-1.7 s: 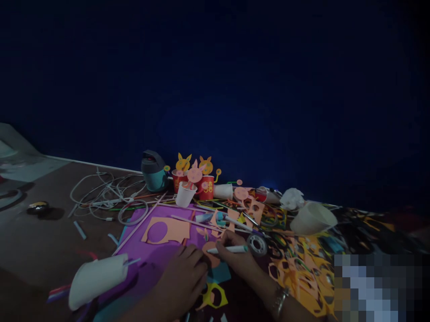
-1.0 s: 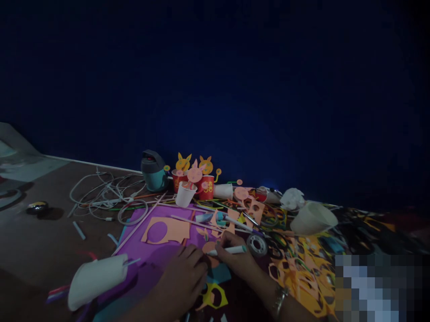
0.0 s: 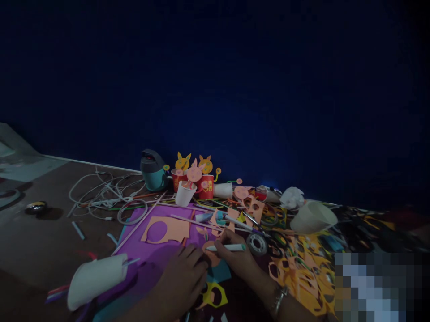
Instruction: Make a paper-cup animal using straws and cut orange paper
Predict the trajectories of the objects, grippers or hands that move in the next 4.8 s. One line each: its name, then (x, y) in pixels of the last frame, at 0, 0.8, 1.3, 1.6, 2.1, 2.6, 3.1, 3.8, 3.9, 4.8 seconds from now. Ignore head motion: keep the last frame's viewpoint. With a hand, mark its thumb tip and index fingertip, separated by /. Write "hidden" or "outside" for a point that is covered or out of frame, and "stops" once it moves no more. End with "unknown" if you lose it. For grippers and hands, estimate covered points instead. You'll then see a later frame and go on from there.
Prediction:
white marker pen with teal end: (226, 248) (229, 247) (230, 249) (229, 250) (234, 243) stops
right hand: (216, 241)/(223, 248) (220, 241)/(225, 246) (221, 246)/(227, 249) (219, 248)/(225, 251) (224, 234)/(230, 243) (225, 239)/(232, 246) (224, 239)/(230, 246) (228, 238)/(232, 244) (229, 239)/(233, 244) (227, 243)/(231, 247)

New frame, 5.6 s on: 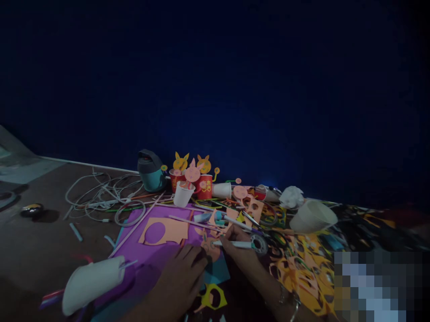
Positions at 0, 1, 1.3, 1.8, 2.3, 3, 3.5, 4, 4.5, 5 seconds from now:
left hand: (203, 275)/(212, 264) (200, 274)/(207, 273) (200, 273)/(208, 271) (201, 275)/(208, 272) (201, 274)/(207, 274) (200, 274)/(208, 272) (201, 273)/(211, 268) (201, 272)/(208, 271) stops
right hand: (220, 235)/(228, 241) (219, 247)/(226, 249) (219, 247)/(226, 250) (219, 248)/(225, 250) (220, 245)/(226, 248) (222, 248)/(227, 250) (223, 246)/(228, 249) (219, 247)/(227, 250) stops

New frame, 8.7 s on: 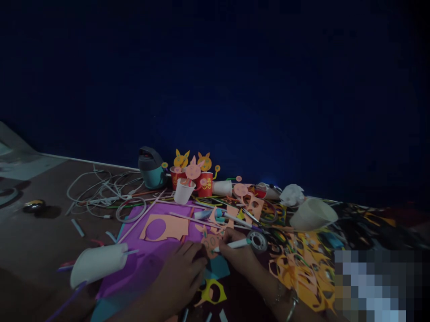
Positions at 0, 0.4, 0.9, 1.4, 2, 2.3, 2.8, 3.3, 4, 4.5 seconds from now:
right hand: (221, 244)/(227, 246) (219, 243)/(226, 247) (220, 243)/(225, 246) (222, 230)/(230, 240) (220, 237)/(229, 244) (224, 237)/(230, 242) (226, 239)/(232, 243) (226, 242)/(231, 245) (218, 241)/(225, 243) (215, 246)/(223, 250)

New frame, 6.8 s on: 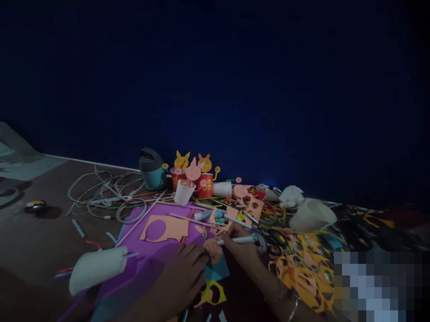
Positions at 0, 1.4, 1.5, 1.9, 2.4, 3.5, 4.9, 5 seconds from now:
white marker pen with teal end: (237, 240) (235, 241) (235, 242) (235, 241) (235, 242) (231, 244) stops
right hand: (222, 233)/(230, 240) (222, 237)/(229, 243) (222, 237)/(229, 243) (223, 237)/(230, 243) (223, 238)/(229, 243) (218, 238)/(225, 242) (216, 241)/(223, 247) (215, 241)/(222, 247)

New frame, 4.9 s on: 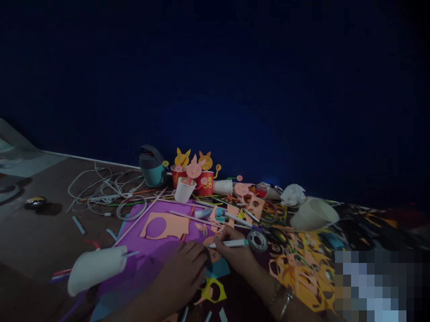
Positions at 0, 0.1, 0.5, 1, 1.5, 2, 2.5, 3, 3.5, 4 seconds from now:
white marker pen with teal end: (228, 243) (229, 243) (229, 244) (228, 244) (228, 243) (230, 241) (235, 236) stops
right hand: (216, 239)/(223, 245) (216, 239)/(223, 245) (218, 239)/(224, 244) (216, 240)/(224, 245) (216, 240)/(223, 245) (217, 236)/(225, 242) (223, 230)/(229, 239) (220, 234)/(227, 240) (222, 232)/(229, 239) (225, 230)/(230, 238)

